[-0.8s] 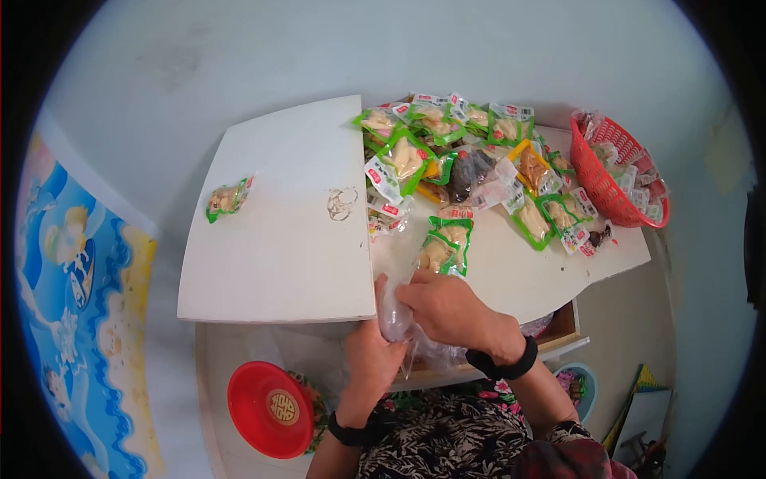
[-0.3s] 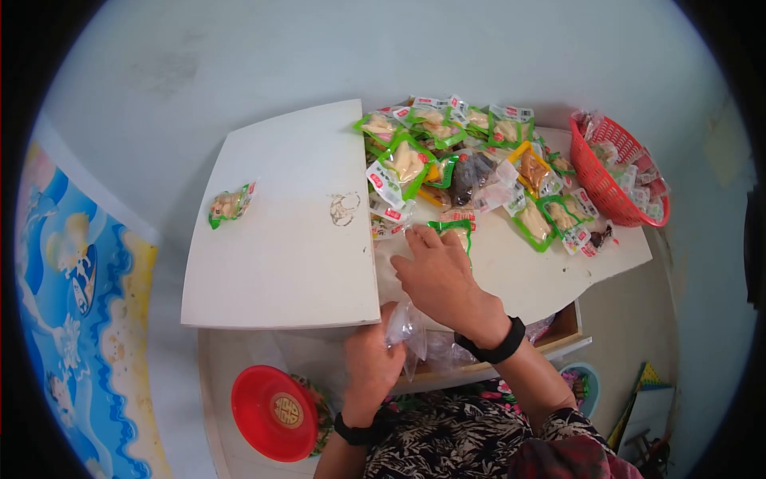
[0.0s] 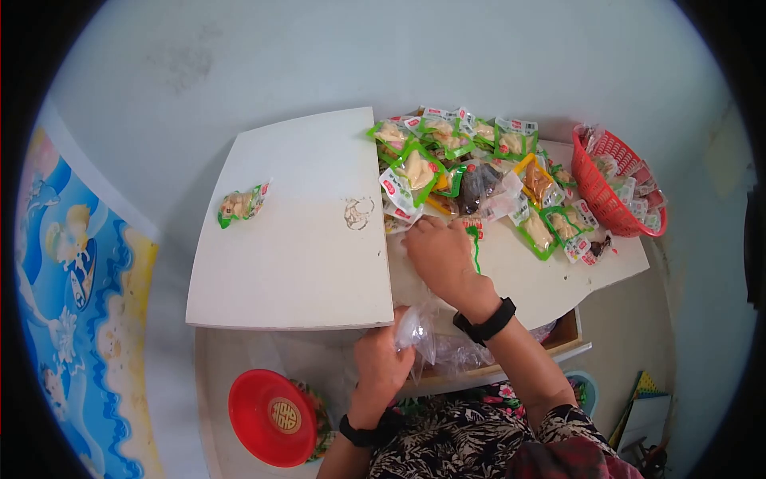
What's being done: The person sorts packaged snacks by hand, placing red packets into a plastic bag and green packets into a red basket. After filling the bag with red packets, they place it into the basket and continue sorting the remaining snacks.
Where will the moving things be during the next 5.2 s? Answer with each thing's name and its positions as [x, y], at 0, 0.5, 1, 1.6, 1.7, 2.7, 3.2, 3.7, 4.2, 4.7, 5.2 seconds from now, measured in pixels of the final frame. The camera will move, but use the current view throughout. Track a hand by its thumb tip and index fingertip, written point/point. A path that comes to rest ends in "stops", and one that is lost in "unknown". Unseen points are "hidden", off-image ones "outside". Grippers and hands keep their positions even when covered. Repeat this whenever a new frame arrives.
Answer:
crumpled clear plastic bag: [414, 329] [413, 333] [458, 360] hidden hidden hidden hidden hidden hidden hidden hidden
clear plastic zip bag: [407, 249] [486, 203] [564, 300] [578, 316] [572, 315] [535, 313] [565, 314] [569, 316] [576, 313] [580, 313] [569, 313]
left hand: [404, 340]/[405, 312] [406, 345]/[405, 315] [446, 379]/[457, 342] [478, 357]/[469, 333] [478, 361]/[467, 336] [459, 313]/[466, 313] [451, 305]/[457, 315] [439, 295]/[443, 286] [447, 307]/[450, 294] [480, 321]/[443, 286] [441, 308]/[445, 316]
right hand: [413, 247]/[413, 238] [514, 202]/[507, 198] [585, 302]/[584, 296] [565, 323]/[561, 310] [560, 322]/[555, 310] [558, 323]/[563, 301] [557, 322]/[562, 315] [572, 305]/[568, 301] [583, 303]/[572, 307] [570, 308]/[571, 318] [568, 310]/[557, 315]

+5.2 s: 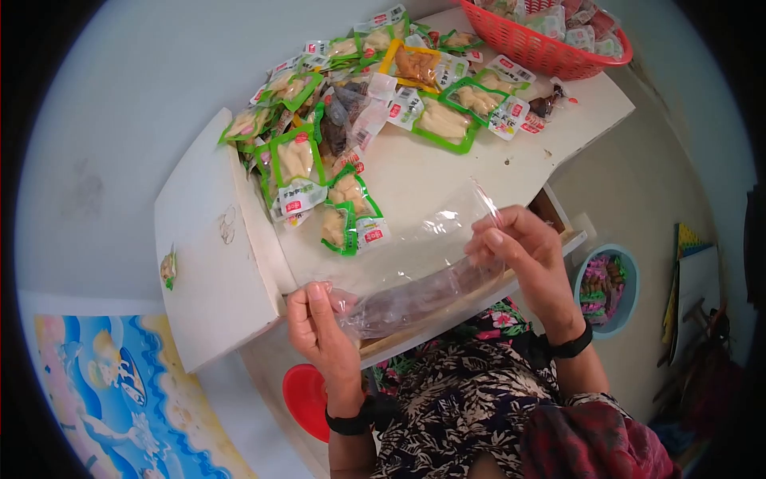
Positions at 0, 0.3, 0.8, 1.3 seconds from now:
clear plastic zip bag: [414, 268] [417, 295] [376, 342] [366, 355]
left hand: [311, 288]/[329, 291] [324, 302]/[314, 297] [373, 350]/[362, 328] [355, 365]/[340, 352]
right hand: [492, 223]/[481, 232] [504, 220]/[494, 230] [384, 357]/[374, 342] [352, 263]/[325, 252]

